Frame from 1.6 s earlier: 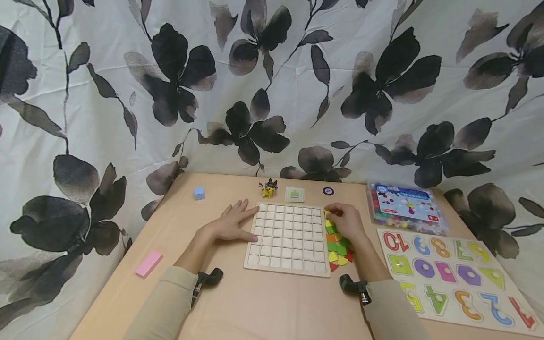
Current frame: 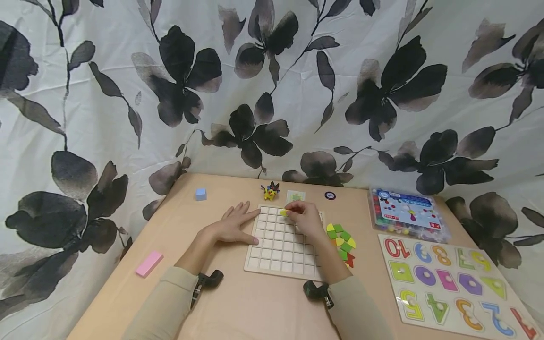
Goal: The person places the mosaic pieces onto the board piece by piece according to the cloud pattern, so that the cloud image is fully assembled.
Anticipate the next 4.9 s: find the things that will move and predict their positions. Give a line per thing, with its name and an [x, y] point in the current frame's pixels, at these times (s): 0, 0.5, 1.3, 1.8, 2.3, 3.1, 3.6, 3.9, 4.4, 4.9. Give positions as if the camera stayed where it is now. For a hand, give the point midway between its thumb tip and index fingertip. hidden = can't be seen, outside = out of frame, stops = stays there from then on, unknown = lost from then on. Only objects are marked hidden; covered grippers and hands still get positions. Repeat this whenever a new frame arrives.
right hand: [284, 211] [281, 215] [279, 219] [284, 208] [307, 206] [328, 231] [328, 244] stops

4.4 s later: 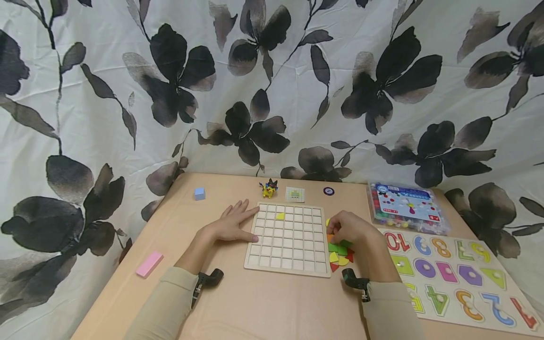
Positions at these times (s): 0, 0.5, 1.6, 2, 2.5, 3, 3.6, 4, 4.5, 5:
orange square mosaic piece: [331, 237] [330, 230] [303, 210] [295, 205] [290, 210] [289, 215] stops
right hand: [328, 240] [329, 237] [302, 209] [295, 204] [289, 209] [289, 215] [289, 216] [289, 216] [295, 205] [312, 199]

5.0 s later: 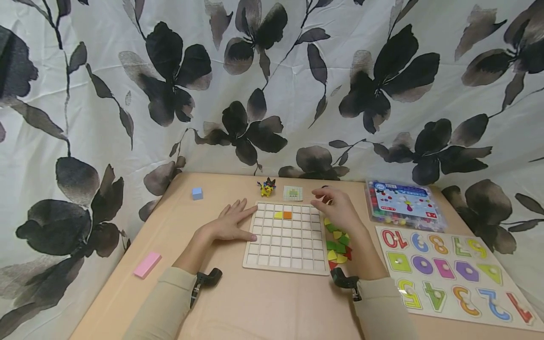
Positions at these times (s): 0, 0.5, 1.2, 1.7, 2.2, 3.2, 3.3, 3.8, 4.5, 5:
yellow mosaic piece: [327, 221] [327, 221] [326, 221] [327, 220] [325, 217] [305, 209] [302, 209] [295, 213] stops
right hand: [310, 198] [321, 207] [324, 220] [325, 221] [323, 218] [302, 209] [300, 209] [292, 212] [292, 216] [293, 217]

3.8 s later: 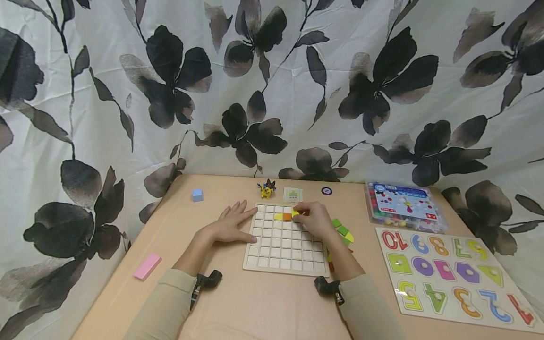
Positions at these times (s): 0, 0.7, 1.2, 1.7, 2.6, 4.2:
right hand: [292, 214] [292, 218] [293, 218] [293, 217] [320, 206] [348, 239]

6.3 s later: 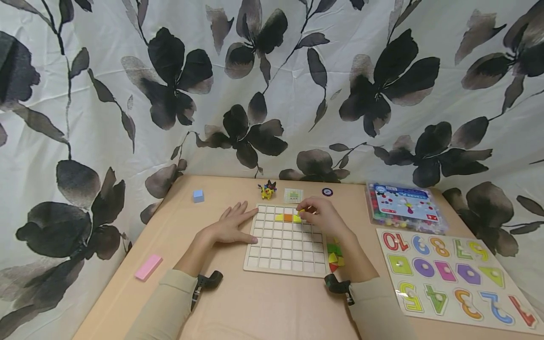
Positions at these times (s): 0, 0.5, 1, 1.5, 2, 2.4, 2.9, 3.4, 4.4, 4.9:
yellow mosaic piece: [299, 213] [282, 212] [272, 218] [269, 222] stops
right hand: [297, 214] [279, 210] [271, 216] [266, 220] [266, 219] [266, 223] [267, 225] [267, 221] [314, 198] [329, 211]

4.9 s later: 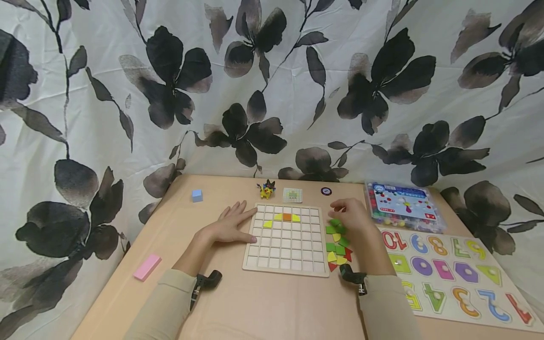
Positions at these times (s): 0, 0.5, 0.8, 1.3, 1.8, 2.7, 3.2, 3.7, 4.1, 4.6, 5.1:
green square mosaic piece: [334, 223] [333, 222] [333, 222] [334, 218] [325, 210] [295, 212] [282, 218] [276, 222] stops
right hand: [328, 210] [329, 221] [331, 222] [331, 216] [326, 209] [295, 212] [281, 219] [275, 224] [276, 226] [276, 225] [288, 209]

